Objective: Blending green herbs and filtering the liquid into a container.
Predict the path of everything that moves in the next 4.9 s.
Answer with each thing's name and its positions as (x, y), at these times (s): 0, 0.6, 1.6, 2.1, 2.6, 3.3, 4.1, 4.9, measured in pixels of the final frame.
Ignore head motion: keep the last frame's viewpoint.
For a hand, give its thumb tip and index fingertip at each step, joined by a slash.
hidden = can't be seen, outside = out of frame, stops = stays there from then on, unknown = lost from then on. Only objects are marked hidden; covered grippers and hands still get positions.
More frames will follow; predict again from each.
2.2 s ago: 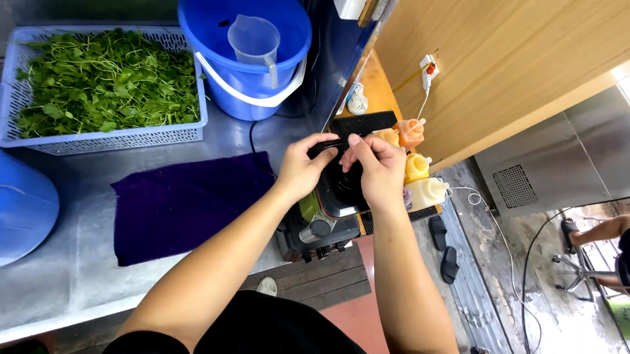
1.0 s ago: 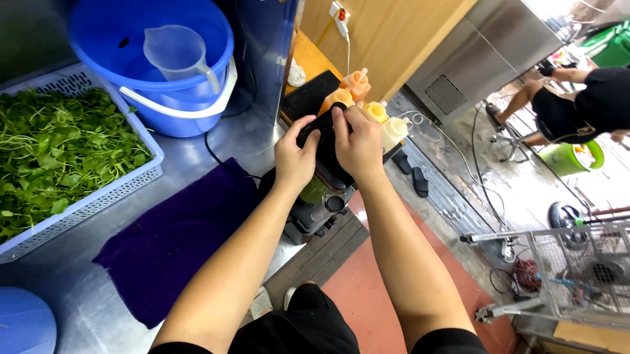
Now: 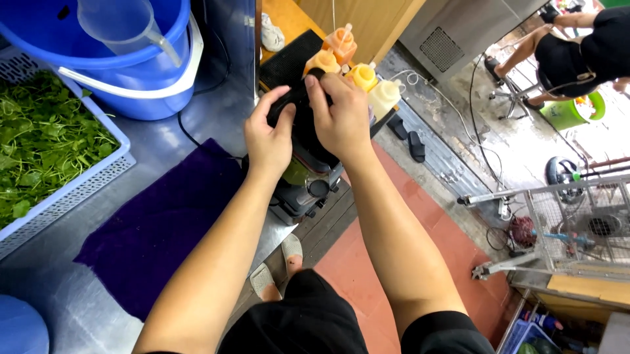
clear blender jar: (303, 162) (303, 162) (303, 162) (303, 162) (303, 162) (295, 157) (120, 229) (155, 217)
black blender lid with tamper: (307, 120) (305, 129) (323, 129) (320, 131) (316, 135) (303, 124) (29, 238) (54, 213)
left hand: (293, 106)/(288, 90) (288, 106)/(285, 89) (290, 115)/(288, 100) (288, 115)/(285, 99) (284, 118)/(282, 102) (267, 103)/(265, 89) (138, 242)/(36, 203) (95, 225)/(64, 196)
right hand: (309, 80)/(320, 99) (307, 80)/(311, 102) (313, 218)/(313, 219) (310, 220)/(306, 221) (306, 221)/(301, 226) (273, 203)/(284, 189) (150, 254)/(153, 228) (156, 259)/(174, 254)

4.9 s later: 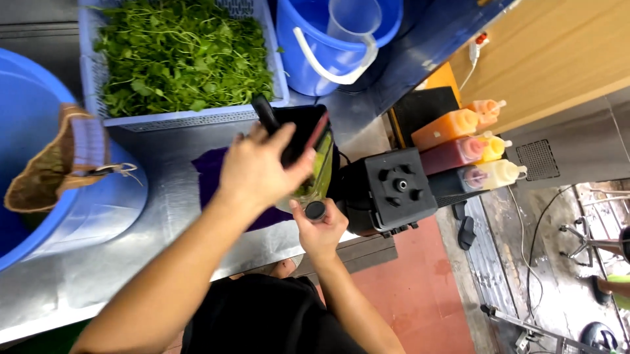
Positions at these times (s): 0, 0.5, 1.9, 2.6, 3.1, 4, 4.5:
clear blender jar: (307, 172) (309, 178) (255, 173) (107, 145) (78, 143) (14, 132) outside
black blender lid with tamper: (293, 133) (262, 139) (231, 190) stops
brown cloth filter bag: (59, 162) (59, 162) (55, 177) (58, 182) (43, 184) (32, 183) (30, 185)
left hand: (309, 154)/(290, 125) (223, 137)/(237, 144) (2, 177)/(12, 171) outside/(6, 156) outside outside outside
right hand: (294, 203)/(306, 207) (323, 211)/(339, 223) (298, 205)/(303, 189) (151, 133)/(174, 124) (91, 125)/(109, 112) outside/(59, 94) outside

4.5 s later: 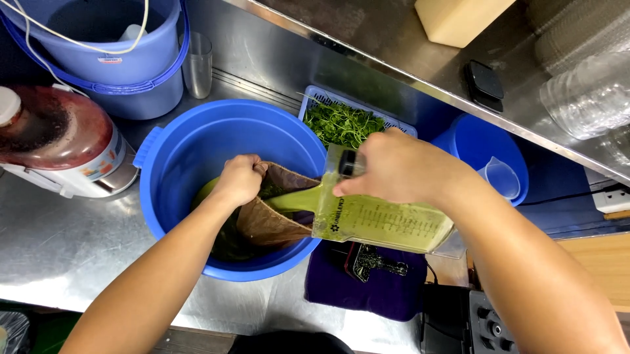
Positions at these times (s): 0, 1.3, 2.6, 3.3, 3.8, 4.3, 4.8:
clear blender jar: (382, 208) (381, 198) (439, 239) (448, 241) stops
brown cloth filter bag: (276, 205) (287, 202) (286, 191) (278, 203) (258, 190) (259, 174) (288, 178)
left hand: (266, 163)/(262, 172) (267, 162)/(265, 172) (257, 148)/(257, 157) (274, 145)/(274, 161) (263, 130)/(260, 148) (236, 117)/(234, 133) (246, 139)/(243, 152)
right hand: (335, 192)/(380, 189) (427, 223)/(435, 216) (446, 270)/(434, 266) (298, 196)/(296, 192) (275, 201)/(271, 199) (306, 193)/(302, 194) (351, 190)/(347, 190)

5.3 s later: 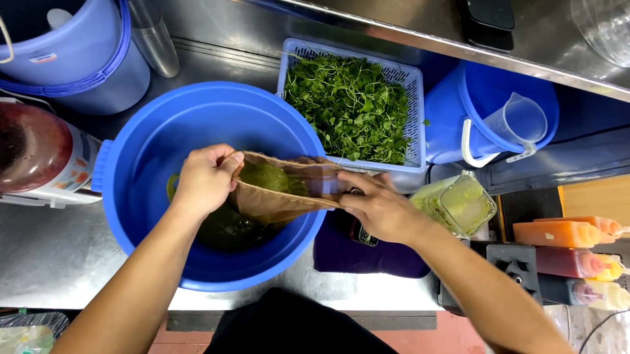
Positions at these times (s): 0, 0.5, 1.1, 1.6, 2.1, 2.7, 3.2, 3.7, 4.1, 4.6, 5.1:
brown cloth filter bag: (281, 187) (294, 188) (292, 195) (294, 203) (292, 201) (288, 200) (292, 178) (295, 184) (285, 188) (282, 190) (274, 195)
left hand: (241, 153)/(239, 171) (273, 169)/(266, 162) (324, 162)/(328, 170) (323, 164)/(324, 162) (323, 168)/(328, 171) (327, 158)/(335, 154) (309, 210)/(309, 196) (288, 193)/(283, 185) (263, 183)/(263, 184) (274, 170)/(266, 160) (321, 273)/(328, 259)
right hand: (348, 213)/(345, 208) (330, 214)/(327, 209) (327, 219)/(327, 213) (322, 224)/(321, 217) (326, 202)/(320, 197) (335, 201)/(329, 193) (330, 203)/(330, 190) (327, 172)/(323, 157) (328, 172)/(323, 164) (326, 169)/(321, 161) (336, 181)/(330, 176)

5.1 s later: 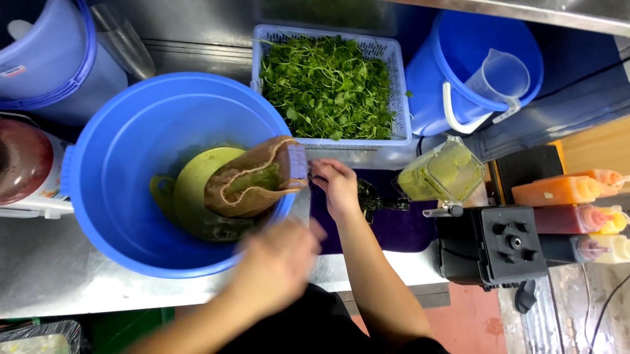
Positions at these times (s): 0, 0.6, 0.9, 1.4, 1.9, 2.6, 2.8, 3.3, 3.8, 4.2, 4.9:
clear blender jar: (441, 173) (441, 173) (455, 183) (519, 199) (571, 267) (504, 281) (470, 256) (387, 174) (357, 152) (356, 145) (350, 147)
black blender lid with tamper: (371, 201) (371, 201) (371, 201) (368, 215) (401, 208) (414, 215) stops
handful of green herbs: hidden hidden hidden hidden hidden hidden hidden hidden hidden (348, 118) (338, 126)
left hand: (303, 254)/(309, 240) (335, 295)/(340, 282) (340, 262)/(339, 252) (356, 213)/(349, 201) (384, 210)/(384, 207) (372, 229)/(365, 216) (338, 241)/(335, 217) (356, 241)/(347, 221) (329, 223)/(326, 215) (331, 219)/(327, 213) (336, 209)/(333, 207)
right hand: (321, 166)/(316, 161) (396, 237)/(391, 237) (461, 196)/(453, 202) (507, 219)/(491, 217) (563, 313)/(534, 296) (506, 322)/(488, 317) (452, 284)/(436, 280) (355, 218)/(345, 222) (360, 119)/(364, 98) (335, 141)/(336, 105) (359, 125)/(347, 106)

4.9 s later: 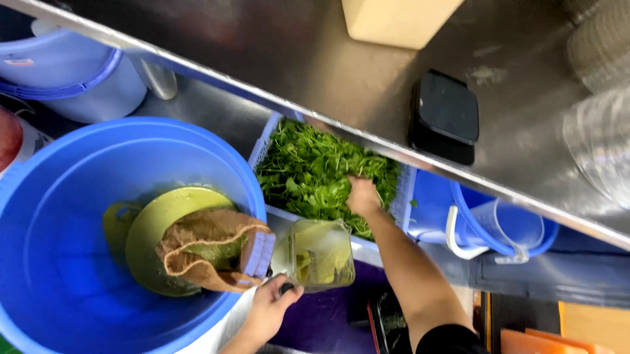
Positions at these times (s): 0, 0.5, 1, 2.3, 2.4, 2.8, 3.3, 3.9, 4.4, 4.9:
clear blender jar: (317, 256) (311, 256) (313, 259) (319, 255) (320, 251) (332, 219) (338, 227) (345, 245) (347, 250) (343, 237)
handful of green herbs: (333, 192) (356, 165) (363, 177) (358, 183) (360, 182) (368, 164) (352, 168) (348, 200) (348, 217) (357, 220)
left hand: (300, 291)/(298, 286) (300, 288)/(298, 286) (301, 287)/(295, 295) (312, 281)/(303, 290) (315, 272)/(307, 283) (350, 232)/(326, 240) (357, 207)/(335, 215) (355, 224)/(330, 229) (346, 239)/(322, 248) (338, 255)/(319, 260)
right hand: (355, 198)/(348, 175) (366, 172)/(374, 156) (371, 192)/(385, 178) (382, 172)/(383, 153) (388, 172)/(392, 163) (390, 142)/(410, 126) (374, 186)/(377, 178) (349, 214)/(345, 212) (345, 215)/(334, 209) (354, 191)/(358, 186)

